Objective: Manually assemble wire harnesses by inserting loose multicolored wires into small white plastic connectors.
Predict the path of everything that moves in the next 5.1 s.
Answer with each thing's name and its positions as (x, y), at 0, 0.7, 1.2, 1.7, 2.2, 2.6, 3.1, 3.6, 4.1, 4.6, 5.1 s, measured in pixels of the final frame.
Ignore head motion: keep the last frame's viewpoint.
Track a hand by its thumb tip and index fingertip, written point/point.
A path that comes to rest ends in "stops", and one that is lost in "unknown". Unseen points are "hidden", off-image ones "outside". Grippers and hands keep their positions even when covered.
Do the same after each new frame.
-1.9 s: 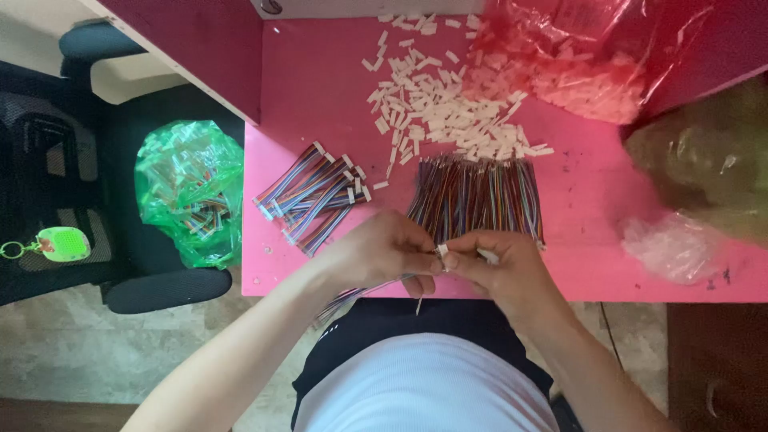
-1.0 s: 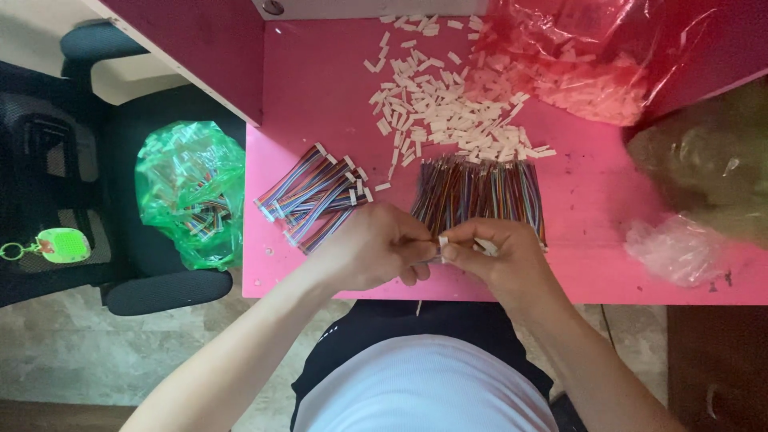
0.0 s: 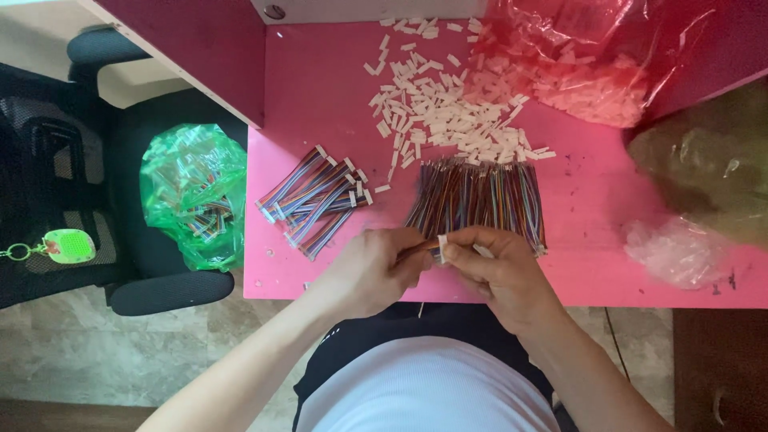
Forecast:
multicolored wire ribbon: (390, 258) (371, 265) (316, 202) (320, 198) (320, 198) (320, 198) (320, 198) hidden hidden hidden hidden
small white plastic connector: (443, 248) (437, 250) (349, 159) (354, 161) (354, 161) (354, 161) (354, 161) hidden hidden hidden hidden
multicolored wire ribbon: hidden hidden hidden hidden hidden hidden (454, 217) (434, 224) (431, 275) (433, 282) (423, 275)
handful of white plastic connectors: (484, 251) hidden hidden hidden hidden hidden hidden hidden hidden hidden (484, 234)
left hand: (426, 260)/(421, 262) (424, 252)/(420, 249) (344, 170)/(337, 153) (410, 225)/(409, 207) (441, 249)/(442, 243) (450, 259)/(449, 252) (463, 241)/(463, 252) (426, 194)/(441, 194) (465, 242)/(470, 249) (465, 252)/(474, 256) (453, 236)/(464, 245)
right hand: (449, 251)/(444, 250) (446, 253)/(439, 249) (508, 252)/(524, 252) (498, 266)/(520, 257) (502, 269)/(506, 270) (501, 262)/(498, 266) (468, 260)/(463, 278) (450, 280)/(454, 290) (476, 209)/(461, 222) (486, 214)/(474, 237) (486, 207)/(458, 225)

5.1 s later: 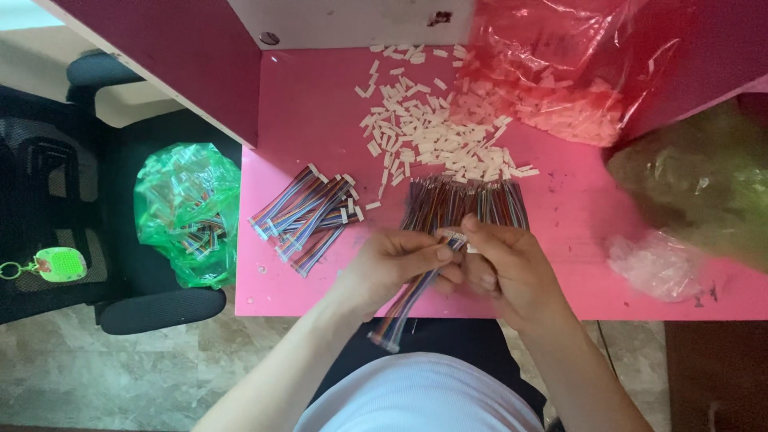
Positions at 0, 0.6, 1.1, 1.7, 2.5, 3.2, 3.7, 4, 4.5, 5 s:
multicolored wire ribbon: (415, 289) (410, 282) (407, 290) (400, 291) (378, 295) (373, 293) (373, 292) (374, 293) (380, 275) (376, 266)
small white plastic connector: hidden hidden hidden (458, 244) (453, 274) (448, 269) (443, 263) (437, 266) (433, 262) (446, 252)
handful of white plastic connectors: (473, 248) hidden hidden (495, 286) (495, 289) (495, 291) (485, 264) (479, 267) (483, 274) (486, 281)
left hand: (443, 250)/(454, 260) (438, 245)/(451, 246) (442, 254)/(451, 262) (435, 270)/(443, 275) (431, 288)/(430, 297) (429, 283)/(425, 293) (429, 281)/(423, 290) (427, 279)/(425, 287) (425, 269)/(415, 284) (422, 269)/(421, 258)
right hand: (474, 222)/(448, 240) (474, 236)/(449, 245) (467, 232)/(441, 238) (474, 245)/(463, 253) (466, 268)/(449, 264) (459, 263)/(443, 265) (447, 267)/(442, 260) (440, 275)/(435, 263) (437, 266)/(432, 261) (457, 248)/(448, 249)

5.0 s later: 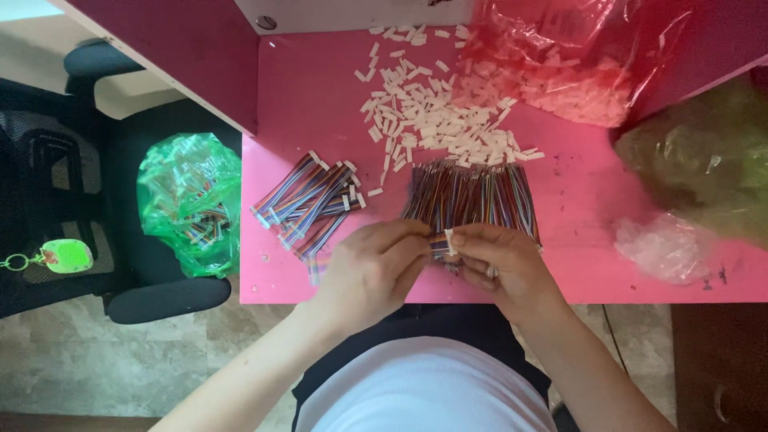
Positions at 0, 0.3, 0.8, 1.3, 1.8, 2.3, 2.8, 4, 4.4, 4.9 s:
multicolored wire ribbon: (378, 257) (379, 250) (376, 250) (307, 205) hidden hidden hidden hidden hidden hidden
small white plastic connector: (450, 242) (452, 242) (448, 243) (343, 165) hidden hidden hidden hidden hidden hidden
multicolored wire ribbon: hidden hidden hidden hidden hidden (469, 200) (423, 240) (421, 291) (409, 286) (396, 288)
handful of white plastic connectors: (491, 271) (491, 273) (488, 276) hidden hidden hidden hidden hidden hidden (474, 259)
left hand: (425, 259)/(424, 248) (427, 261)/(426, 237) (430, 265)/(433, 248) (344, 201)/(340, 183) (430, 244)/(430, 236) (453, 246)/(468, 242) (404, 180)/(423, 182) (454, 249)/(462, 253) (454, 241)/(464, 254) (432, 253)/(441, 261)
right hand: (461, 238)/(452, 239) (462, 237)/(454, 238) (458, 241)/(450, 241) (505, 245)/(520, 245) (523, 244)/(520, 260) (456, 260)/(444, 262) (442, 299)/(451, 310) (475, 217)/(464, 243) (467, 223)/(452, 227) (474, 249)/(459, 230)

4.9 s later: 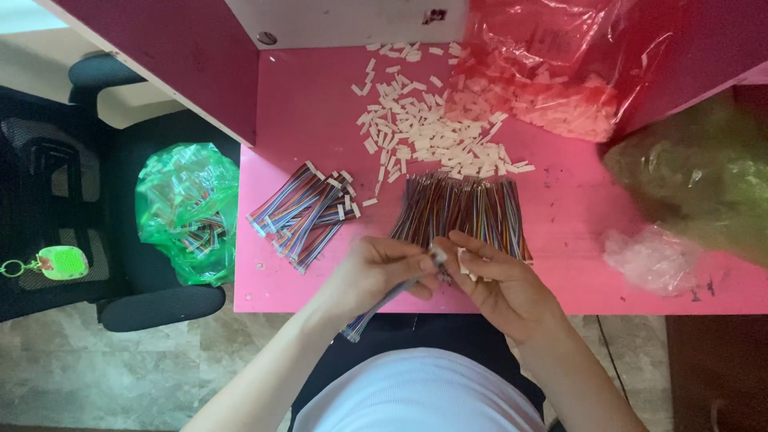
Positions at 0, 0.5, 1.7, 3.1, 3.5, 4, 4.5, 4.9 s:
multicolored wire ribbon: (391, 295) (392, 303) (373, 294) (378, 288) (379, 284) (382, 271) (379, 268) (375, 267)
small white plastic connector: (438, 252) (433, 261) (448, 275) (442, 263) (441, 265) (434, 257) stops
handful of white plastic connectors: (468, 266) (464, 284) hidden (485, 271) (483, 266) (477, 258) stops
left hand: (426, 261)/(435, 269) (435, 279)/(446, 284) (429, 282)/(425, 294) (435, 277)/(426, 288) (421, 268)/(422, 283) (424, 261)/(424, 272) (416, 269)/(419, 280) (408, 272)/(402, 284)
right hand: (468, 256)/(454, 238) (453, 257)/(434, 255) (459, 274)/(443, 264) (448, 273)/(442, 261) (449, 271)/(442, 261) (441, 263)/(435, 254) (442, 270)/(436, 263) (437, 259)/(432, 259)

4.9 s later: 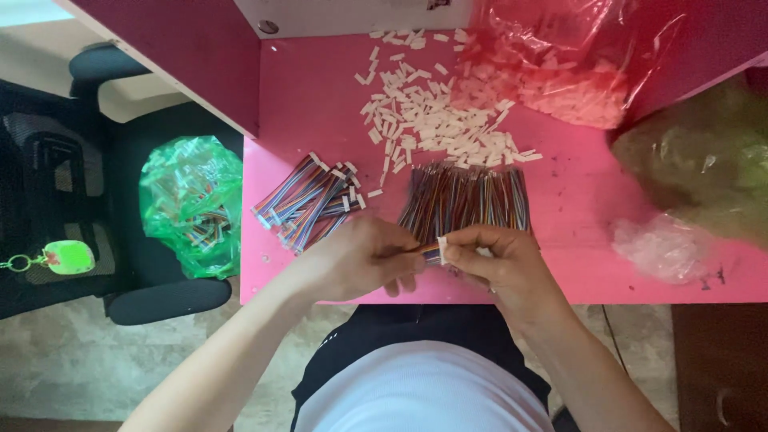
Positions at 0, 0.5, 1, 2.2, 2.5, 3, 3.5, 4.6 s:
multicolored wire ribbon: hidden hidden hidden hidden hidden (469, 190) (439, 224) (431, 279)
left hand: (418, 263)/(411, 275) (428, 258)/(415, 267) (427, 259)/(426, 272) (424, 237)/(422, 221) (459, 256)/(455, 256) (483, 248)/(496, 242) (421, 175)/(439, 175) (464, 239)/(472, 246)
right hand: (446, 250)/(441, 250) (449, 246)/(441, 240) (444, 257)/(435, 256) (455, 256)/(472, 254) (491, 246)/(486, 249) (492, 258)/(491, 271) (472, 280)/(475, 290) (492, 222)/(472, 222)

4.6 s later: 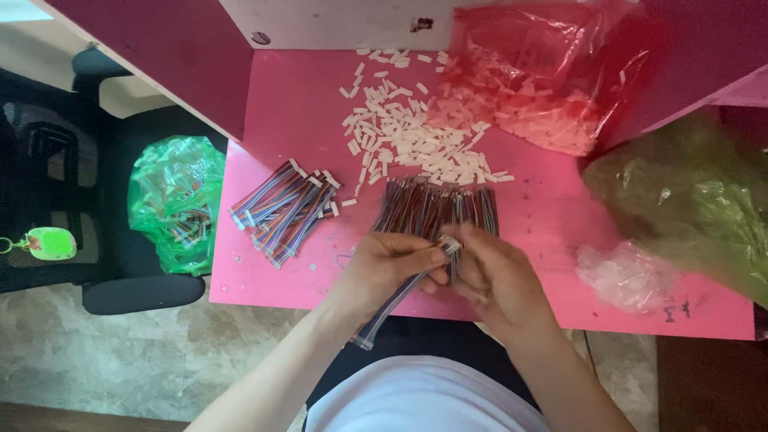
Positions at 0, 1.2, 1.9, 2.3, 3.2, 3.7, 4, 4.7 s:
multicolored wire ribbon: (403, 292) (397, 296) (386, 301) (388, 293) (386, 294) (390, 291) (390, 281) (357, 249)
small white plastic connector: hidden (448, 266) (453, 281) (459, 281) (455, 278) (454, 270) (445, 280) (400, 237)
handful of white plastic connectors: hidden (471, 293) (474, 299) (477, 298) (488, 285) (494, 278) (485, 283) hidden
left hand: (436, 254)/(445, 262) (434, 276)/(443, 278) (434, 289)/(436, 298) (437, 288)/(435, 300) (440, 288)/(437, 296) (442, 290)/(438, 296) (439, 288)/(426, 301) (387, 248)/(387, 246)
right hand: (465, 239)/(448, 238) (462, 265)/(448, 265) (468, 279)/(450, 269) (473, 279)/(455, 270) (464, 281)/(454, 273) (458, 283)/(453, 272) (449, 286)/(443, 279) (460, 258)/(455, 256)

